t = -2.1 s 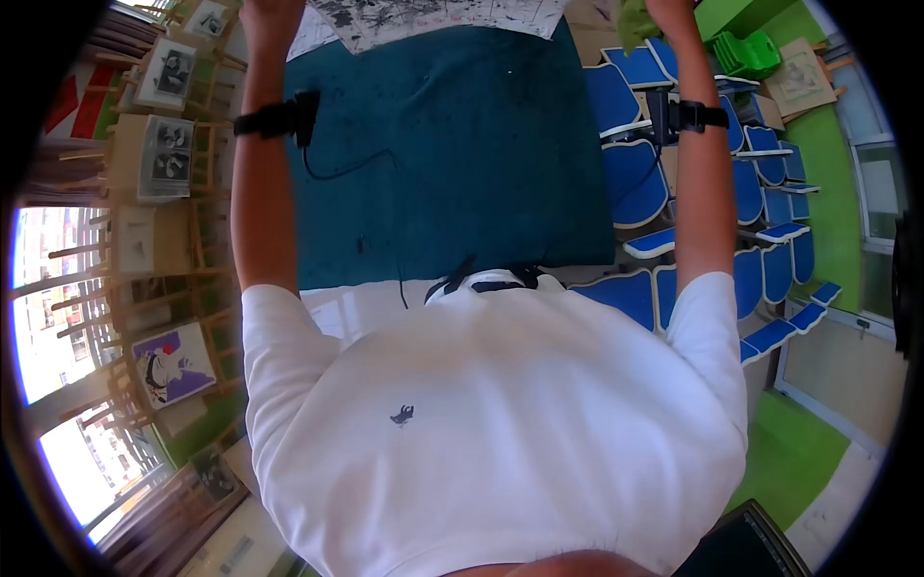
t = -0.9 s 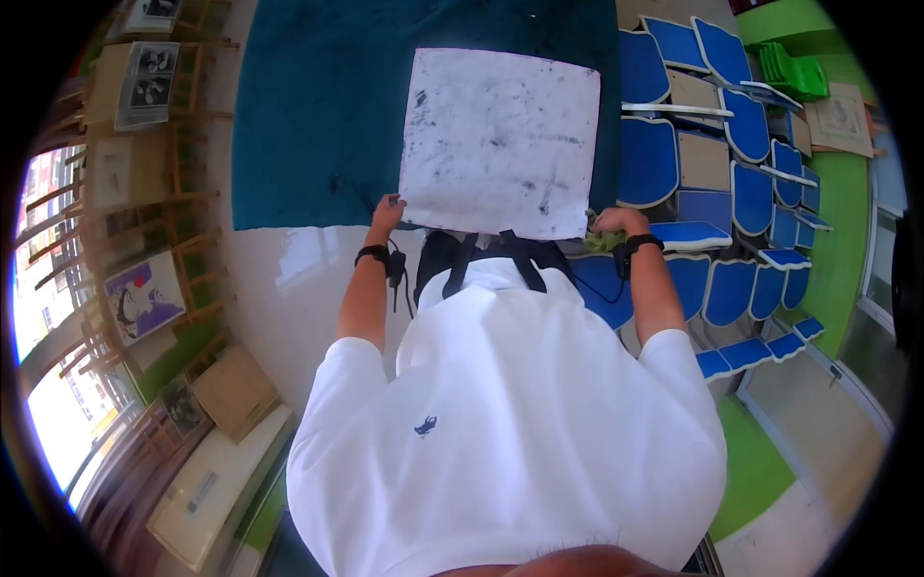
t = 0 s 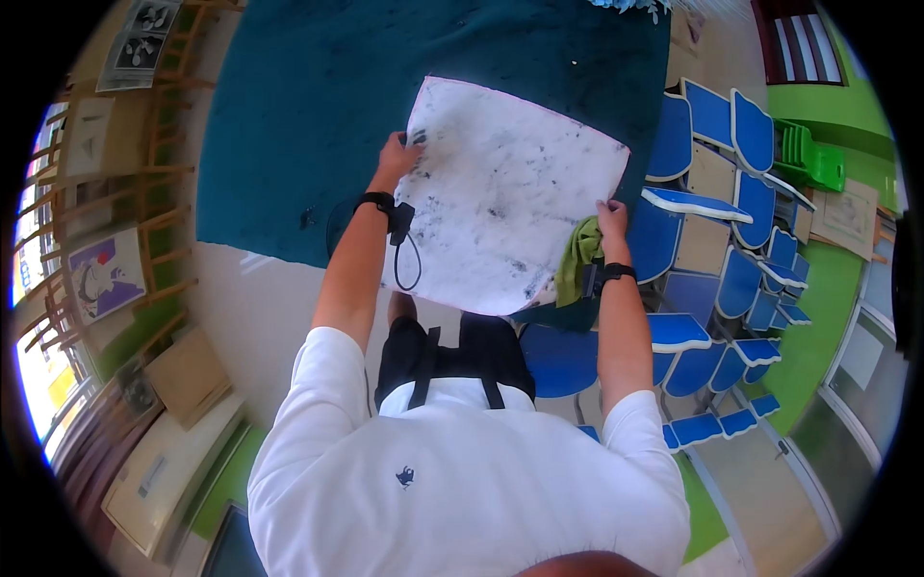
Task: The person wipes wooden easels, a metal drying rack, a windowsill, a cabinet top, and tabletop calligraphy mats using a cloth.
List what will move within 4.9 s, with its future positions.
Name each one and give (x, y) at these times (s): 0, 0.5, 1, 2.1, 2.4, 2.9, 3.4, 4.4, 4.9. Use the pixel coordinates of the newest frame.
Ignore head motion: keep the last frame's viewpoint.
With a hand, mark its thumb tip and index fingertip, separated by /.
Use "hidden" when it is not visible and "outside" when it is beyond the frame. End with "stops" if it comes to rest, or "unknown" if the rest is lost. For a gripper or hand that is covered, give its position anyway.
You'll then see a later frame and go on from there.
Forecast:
ink-stained white calligraphy mat: (505, 195) (503, 172) stops
green cleaning cloth: (579, 260) (587, 243) (578, 324) (303, 288) (197, 255) (223, 236) (212, 217) (86, 235) (54, 170)
left hand: (423, 145)/(404, 135) (403, 128)/(388, 115) (384, 293)/(379, 263) (290, 282)/(294, 280) (201, 257)/(198, 258) (238, 230)/(251, 224) (210, 243)/(208, 219) (92, 242)/(91, 233) (61, 172)/(61, 162)
right hand: (600, 200)/(610, 203) (606, 202)/(606, 200) (574, 308)/(574, 303) (308, 282)/(315, 268) (289, 257)/(297, 244) (228, 251)/(225, 219) (223, 212)/(221, 198) (85, 239)/(84, 226) (51, 172)/(52, 161)

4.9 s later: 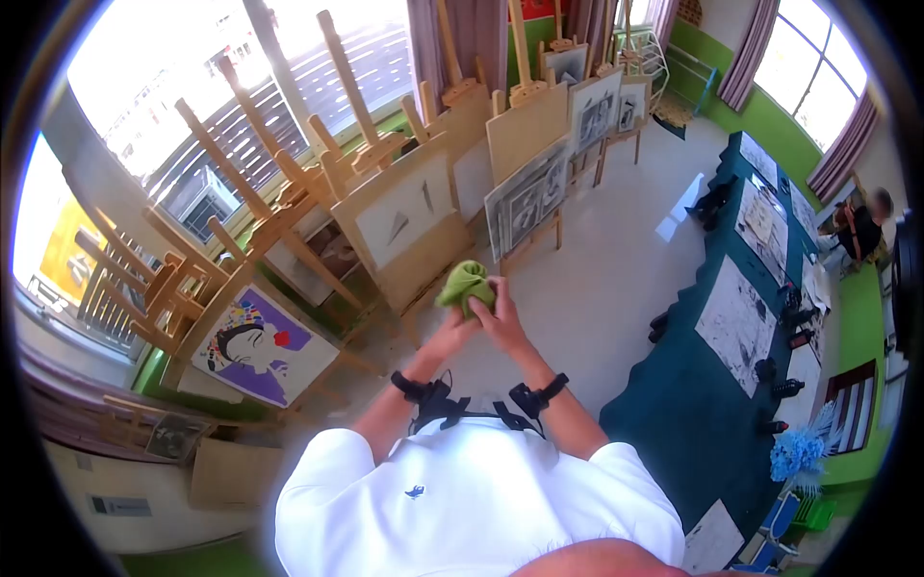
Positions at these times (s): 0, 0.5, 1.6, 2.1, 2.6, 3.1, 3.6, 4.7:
green cleaning cloth: (466, 286) (548, 181) (527, 96) (566, 70) (552, 70) (561, 86) (564, 84) (503, 122)
left hand: (480, 319)/(478, 291) (496, 167)/(495, 154) (507, 97)/(502, 96) (523, 28)/(507, 13) (593, 29)/(576, 6) (575, 21)/(546, 3) (497, 118)/(488, 126) (482, 119)/(491, 121)
right hand: (479, 296)/(488, 278) (557, 185)/(559, 171) (524, 98)/(526, 90) (564, 68)/(567, 62) (550, 68)/(546, 61) (560, 82)/(557, 73) (561, 91)/(560, 78) (516, 135)/(505, 120)

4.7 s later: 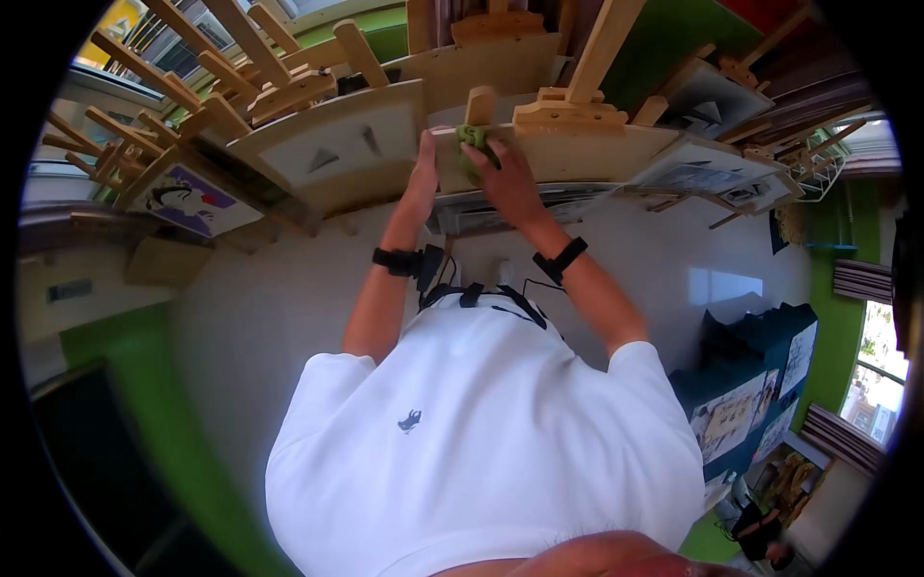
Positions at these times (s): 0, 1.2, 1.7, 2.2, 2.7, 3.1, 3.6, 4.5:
green cleaning cloth: (474, 143) (440, 106) (486, 81) (463, 135) (510, 161) (651, 145) (663, 133) (678, 128)
left hand: (419, 130)/(453, 129) (445, 142)/(452, 137) (413, 151)/(386, 131) (456, 175)/(446, 127) (495, 189)/(499, 166) (640, 181)/(652, 156) (842, 344)/(876, 303) (713, 212)/(718, 206)
right hand: (480, 174)/(470, 146) (460, 125)/(447, 90) (498, 93)/(519, 56) (470, 182)/(452, 155) (524, 194)/(513, 182) (650, 164)/(648, 155) (665, 146)/(667, 135) (690, 144)/(688, 128)

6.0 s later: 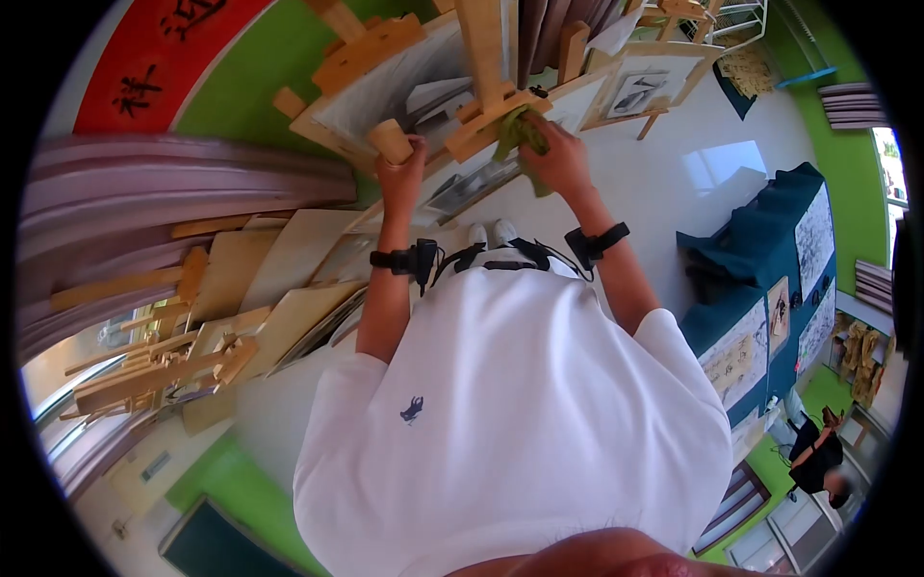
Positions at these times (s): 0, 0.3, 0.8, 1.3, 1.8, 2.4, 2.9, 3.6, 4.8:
green cleaning cloth: (520, 138) (542, 123) (563, 124) (549, 118) (615, 104) (675, 87) (624, 62) (679, 79) (683, 11)
left hand: (422, 141)/(422, 142) (422, 139)/(422, 140) (423, 139)/(419, 137) (420, 138)/(416, 137) (413, 133)/(403, 129) (597, 143)/(593, 134) (625, 71)/(629, 53) (686, 56)/(669, 40) outside
right hand: (523, 148)/(527, 118) (548, 128)/(554, 104) (560, 99)/(570, 96) (537, 103)/(546, 91) (616, 99)/(605, 88) (631, 69)/(625, 53) (627, 65)/(625, 49) (684, 62)/(689, 59) (689, 26)/(681, 6)

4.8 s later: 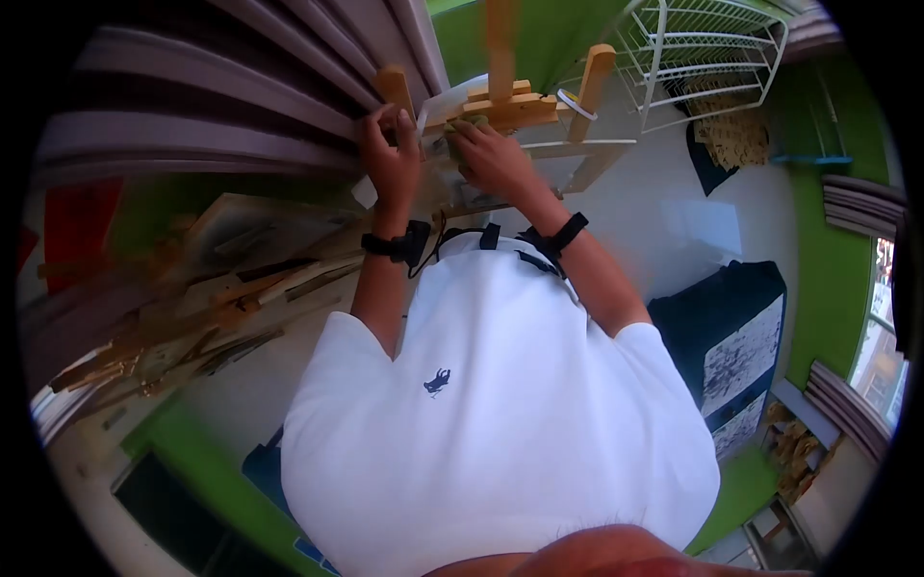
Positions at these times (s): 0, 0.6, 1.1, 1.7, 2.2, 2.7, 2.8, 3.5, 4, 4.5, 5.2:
green cleaning cloth: (461, 140) (539, 130) (555, 130) (554, 135) (635, 119) (610, 94) (607, 102) (592, 138) (637, 147) (612, 147) (689, 123)
left hand: (413, 116)/(396, 106) (446, 105)/(367, 71) (453, 127)/(383, 88) (451, 128)/(438, 117) (449, 125)/(440, 118) (449, 125)/(435, 103) (454, 127)/(439, 103) (626, 115)/(608, 68) (632, 87)/(626, 46) (633, 80)/(618, 41) (784, 123)/(792, 103)
right hand: (468, 165)/(452, 136) (539, 152)/(534, 120) (549, 148)/(549, 116) (546, 149)/(549, 120) (619, 125)/(637, 104) (604, 88)/(618, 78) (603, 100)/(615, 89) (605, 153)/(596, 137) (644, 152)/(638, 139) (614, 148)/(610, 135) (693, 102)/(680, 99)

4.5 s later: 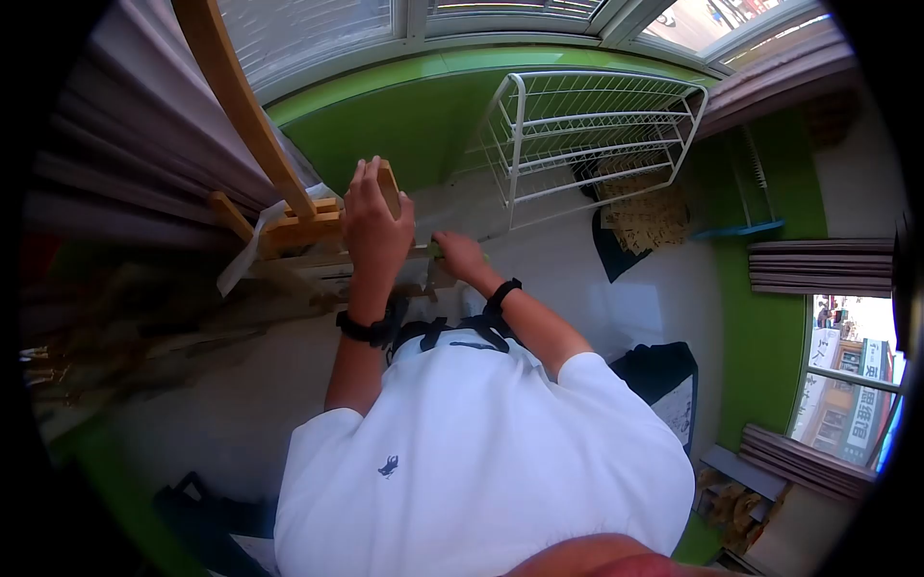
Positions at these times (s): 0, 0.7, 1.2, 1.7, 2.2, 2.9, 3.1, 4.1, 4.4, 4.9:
green cleaning cloth: (437, 252) (541, 219) (663, 165) (624, 104) (624, 97) (663, 108) (678, 108) (645, 107) (625, 102) (573, 111)
left hand: (399, 195)/(377, 158) (601, 211)/(614, 183) (662, 175)/(668, 151) (616, 108)/(615, 92) (607, 132)/(604, 111) (608, 122)/(595, 116) (604, 124)/(590, 117) (614, 127)/(600, 105) (635, 116)/(628, 99) (579, 126)/(571, 109)
right hand: (440, 254)/(437, 240) (547, 196)/(537, 193) (667, 159)/(659, 155) (628, 99)/(628, 100) (634, 111)/(626, 103) (668, 123)/(664, 104) (680, 121)/(678, 106) (652, 119)/(648, 109) (637, 120)/(623, 108) (667, 82)/(664, 74)

